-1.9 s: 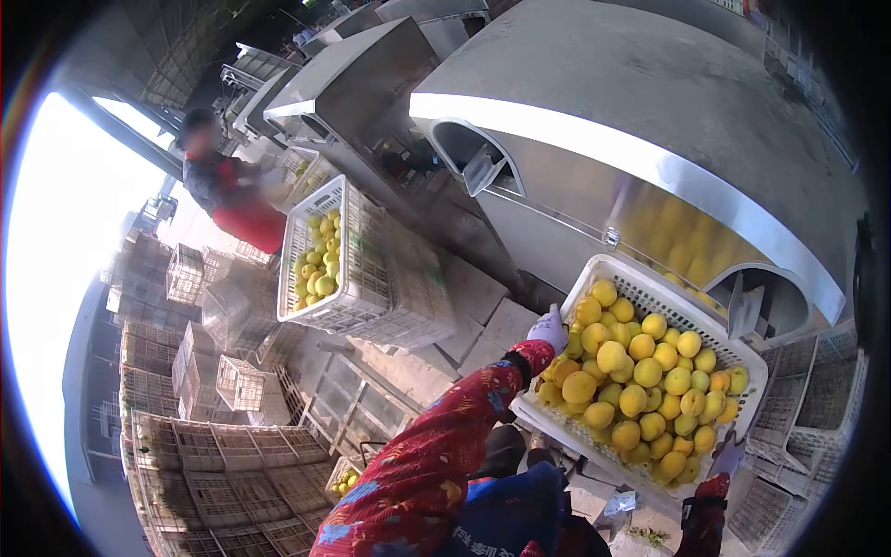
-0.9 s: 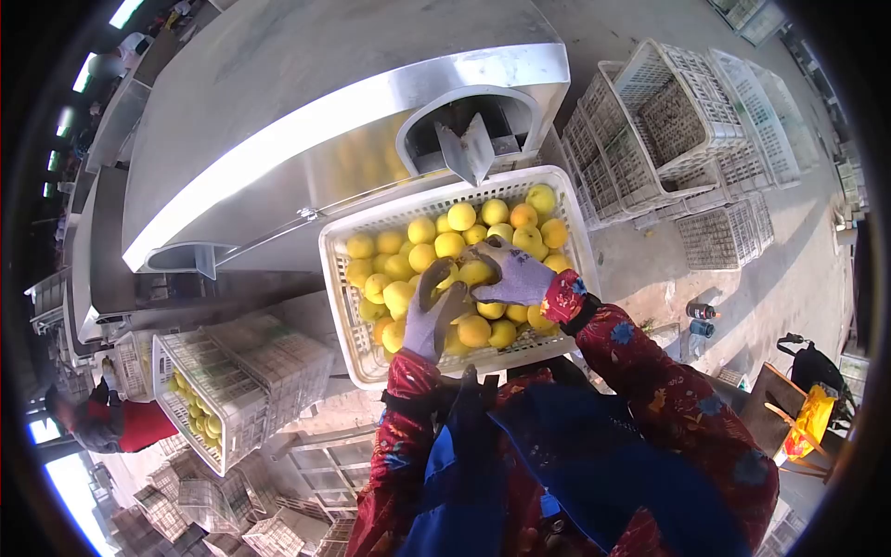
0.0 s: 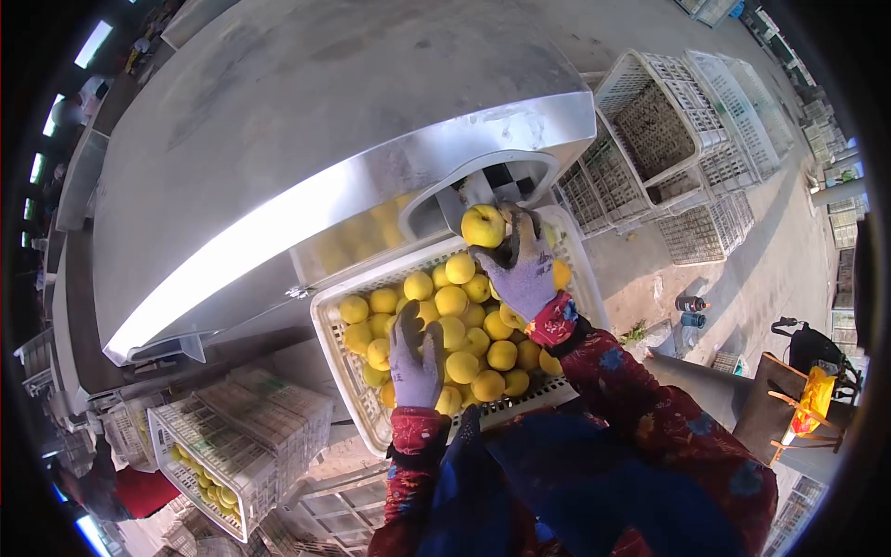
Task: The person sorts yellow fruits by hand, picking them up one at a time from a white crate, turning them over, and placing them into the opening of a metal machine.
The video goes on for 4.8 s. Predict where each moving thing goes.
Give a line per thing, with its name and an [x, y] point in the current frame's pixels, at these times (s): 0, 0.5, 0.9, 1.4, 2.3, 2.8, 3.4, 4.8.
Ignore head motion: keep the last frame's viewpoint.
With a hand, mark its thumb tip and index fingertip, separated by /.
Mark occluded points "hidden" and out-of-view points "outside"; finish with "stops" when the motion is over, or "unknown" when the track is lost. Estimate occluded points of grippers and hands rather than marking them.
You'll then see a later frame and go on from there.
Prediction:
yellow fruit: hidden [511, 308] [485, 311] [494, 259] hidden hidden hidden hidden
yellow fruit: hidden [460, 363] [447, 322] [436, 299] [464, 238] hidden hidden hidden
left hand: [437, 329]/[413, 305] [480, 382]/[459, 348] [426, 334]/[434, 308] [427, 316]/[425, 286] [446, 257]/[451, 243] [455, 310]/[427, 283] [470, 313]/[447, 280] [473, 352]/[457, 320]
right hand: [477, 252]/[504, 210] [515, 307]/[515, 269] [487, 343]/[490, 286] [482, 292]/[522, 243] [459, 266]/[482, 209] [461, 202]/[496, 161] [513, 299]/[528, 239] [444, 197]/[481, 156]

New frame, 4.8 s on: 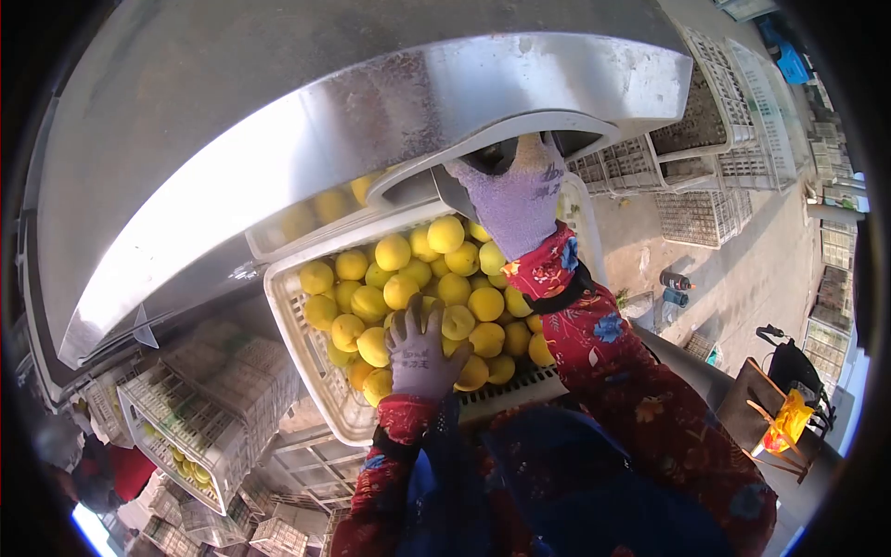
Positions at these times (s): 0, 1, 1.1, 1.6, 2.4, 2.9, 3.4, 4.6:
yellow fruit: [429, 309] [420, 326] [422, 316] [422, 254] hidden hidden hidden hidden
pale yellow-green fruit: [493, 258] [493, 258] [493, 258] [493, 258] [493, 258] [515, 275] [505, 261] [471, 166]
yellow fruit: hidden hidden hidden hidden [400, 290] [399, 292] [432, 280] [424, 278]
orange-yellow fruit: hidden hidden hidden hidden hidden [411, 323] [439, 354] [430, 344]
left hand: [457, 344]/[440, 304] [409, 359]/[418, 279] [413, 345]/[414, 270] [425, 290]/[404, 227] [419, 337]/[394, 286] [418, 333]/[397, 290] [405, 307]/[407, 256] [402, 307]/[400, 254]
right hand: [439, 158]/[501, 105] [469, 343]/[505, 260] [469, 326]/[512, 247] [478, 262]/[501, 183] [514, 264]/[524, 226] [504, 306]/[525, 240] [491, 306]/[528, 222] [458, 199]/[507, 155]

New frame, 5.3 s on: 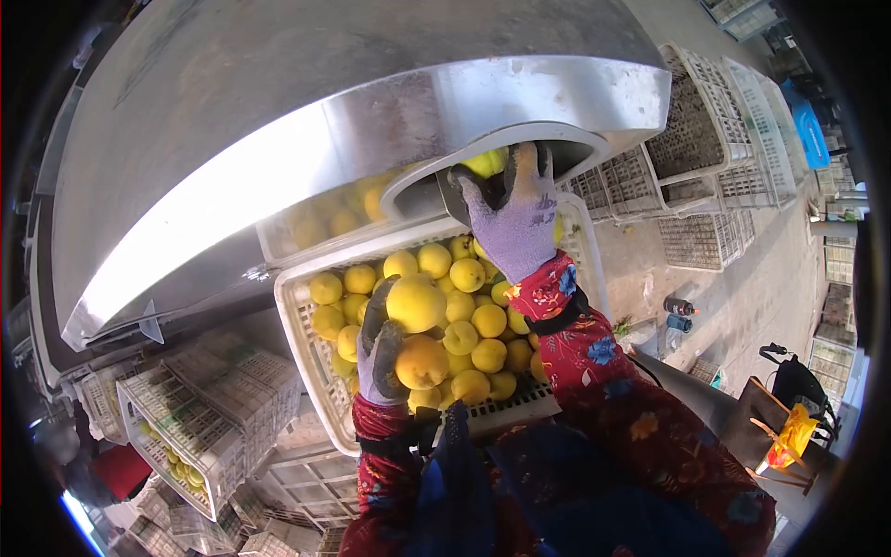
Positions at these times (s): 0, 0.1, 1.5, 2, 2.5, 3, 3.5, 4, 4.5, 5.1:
yellow fruit: [415, 302] [418, 302] [495, 315] [494, 255] hidden hidden hidden hidden hidden hidden
orange-yellow fruit: [420, 362] [423, 360] [463, 374] [459, 342] [439, 272] [470, 169] hidden hidden hidden hidden
yellow fruit: [468, 274] [468, 274] [468, 274] [468, 274] [468, 274] [468, 274] [468, 274] [482, 296] [477, 176] hidden
yellow fruit: hidden hidden hidden hidden hidden hidden [435, 326] [430, 315] [414, 279] [472, 244]
left hand: [394, 326]/[395, 282] [398, 325]/[396, 282] [459, 322]/[455, 283] [456, 294]/[448, 244] [416, 272]/[423, 242] [401, 298]/[418, 282] [488, 355]/[461, 317] [412, 321]/[420, 292] [387, 296]/[401, 248] [482, 268]/[452, 230]
right hand: [457, 181]/[504, 140] [463, 174]/[512, 129] [499, 360]/[518, 263] [485, 292]/[520, 225] [476, 272]/[512, 189] [469, 196]/[500, 145] [486, 285]/[481, 255] [483, 331]/[491, 256] [469, 200]/[511, 154] [471, 281]/[500, 210]

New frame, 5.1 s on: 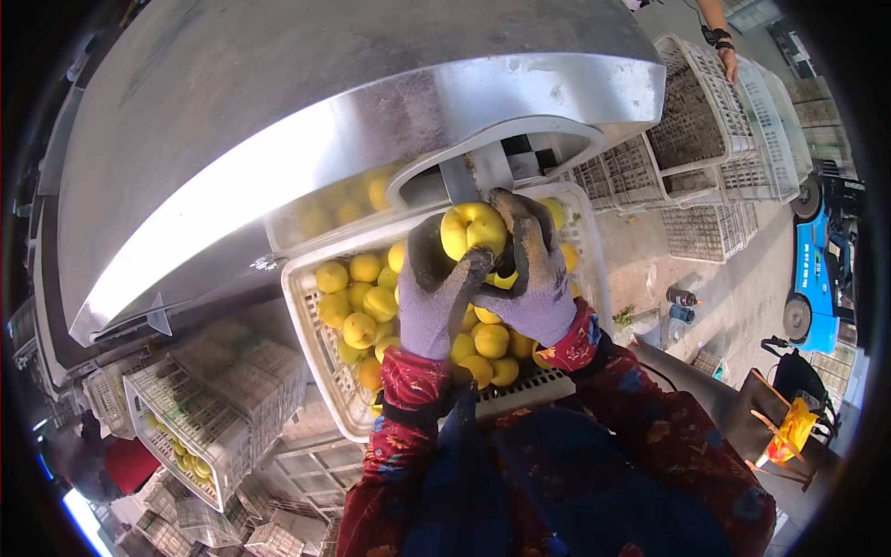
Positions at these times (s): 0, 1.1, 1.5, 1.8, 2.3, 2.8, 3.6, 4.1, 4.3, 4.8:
yellow fruit: hidden hidden [446, 279] [480, 285] [482, 145] hidden hidden hidden hidden hidden
yellow fruit: hidden [391, 279] [394, 294] [421, 294] [439, 259] [479, 167] hidden hidden hidden hidden
yellow fruit: hidden hidden hidden hidden hidden [458, 290] [489, 301] [487, 268] [479, 171] hidden
yellow fruit: hidden hidden hidden hidden hidden hidden [436, 346] [424, 297] [426, 278] [474, 229]
left hand: [482, 255]/[454, 219] [450, 298]/[397, 264] [387, 305]/[397, 284] [417, 312]/[414, 271] [459, 289]/[403, 223] [425, 280]/[397, 243] [458, 359]/[435, 330] [411, 312]/[417, 269] [439, 310]/[404, 244] [480, 269]/[435, 212]
right hand: [473, 267]/[499, 199] [441, 264]/[453, 231] [444, 288]/[455, 258] [475, 320]/[501, 245] [475, 177]/[521, 134] [464, 193]/[501, 146] [501, 323]/[484, 272] [475, 307]/[514, 228] [462, 196]/[510, 147] [474, 262]/[499, 206]

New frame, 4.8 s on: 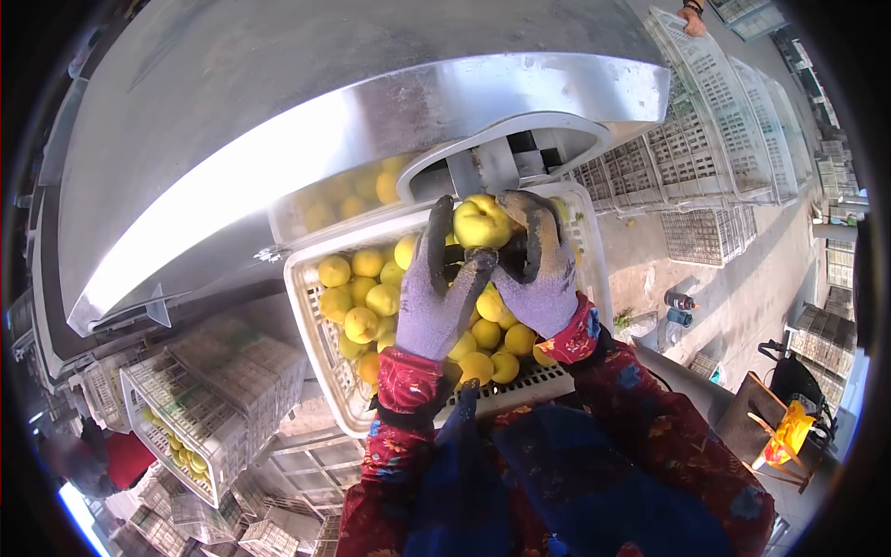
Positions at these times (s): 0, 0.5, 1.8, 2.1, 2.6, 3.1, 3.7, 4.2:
yellow fruit: hidden [460, 344] [432, 262] [473, 250] [488, 155] hidden hidden hidden
yellow fruit: hidden hidden hidden hidden [460, 284] [458, 291] [489, 272] hidden
yellow fruit: [409, 252] [409, 252] [409, 252] [409, 252] [409, 252] [412, 250] [425, 280] [453, 245]
left hand: [486, 262]/[443, 206] [493, 387]/[492, 356] [429, 292]/[413, 229] [501, 289]/[447, 206] [407, 302]/[373, 263] [430, 265]/[400, 240] [423, 307]/[411, 261] [459, 277]/[425, 217]
right hand: [481, 256]/[507, 200] [491, 163]/[525, 138] [480, 167]/[518, 128] [467, 295]/[499, 218] [458, 161]/[511, 117] [464, 309]/[463, 273] [486, 309]/[513, 234] [489, 263]/[512, 187]

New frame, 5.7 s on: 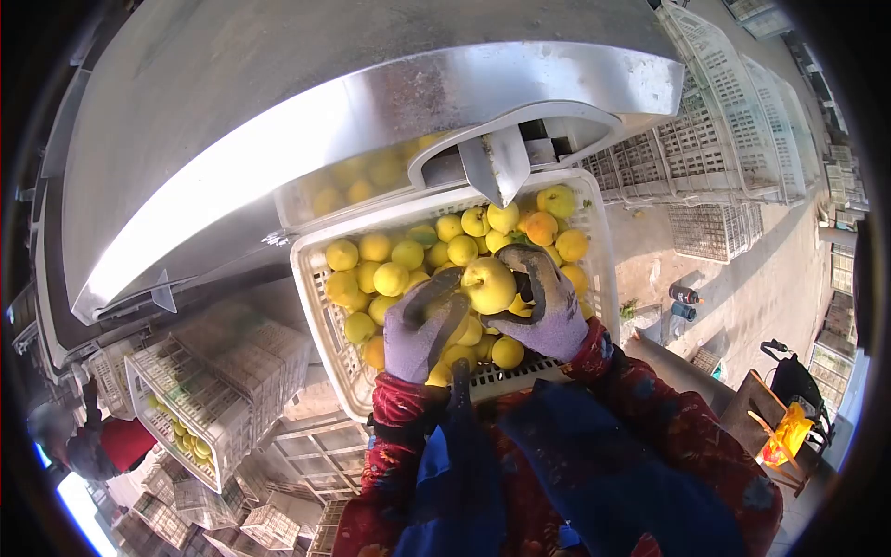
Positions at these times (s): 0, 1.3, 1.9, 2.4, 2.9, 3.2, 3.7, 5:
yellow fruit: [462, 249] [462, 249] [462, 249] [468, 251] [518, 282] [518, 205] hidden hidden
yellow fruit: hidden hidden [445, 297] [431, 310] [465, 327] [455, 272] [468, 233] hidden
left hand: [459, 305]/[453, 277] [470, 233]/[463, 203] [473, 349]/[464, 307] [418, 313]/[433, 295] [462, 362]/[449, 283] [455, 301]/[434, 243] [479, 261]/[440, 208] [465, 290]/[443, 265]
right hand: [489, 318]/[506, 254] [491, 241]/[539, 182] [475, 259]/[471, 234] [476, 271]/[467, 228] [502, 330]/[534, 253] [496, 239]/[540, 174] [486, 282]/[499, 198] [540, 193]/[561, 162]

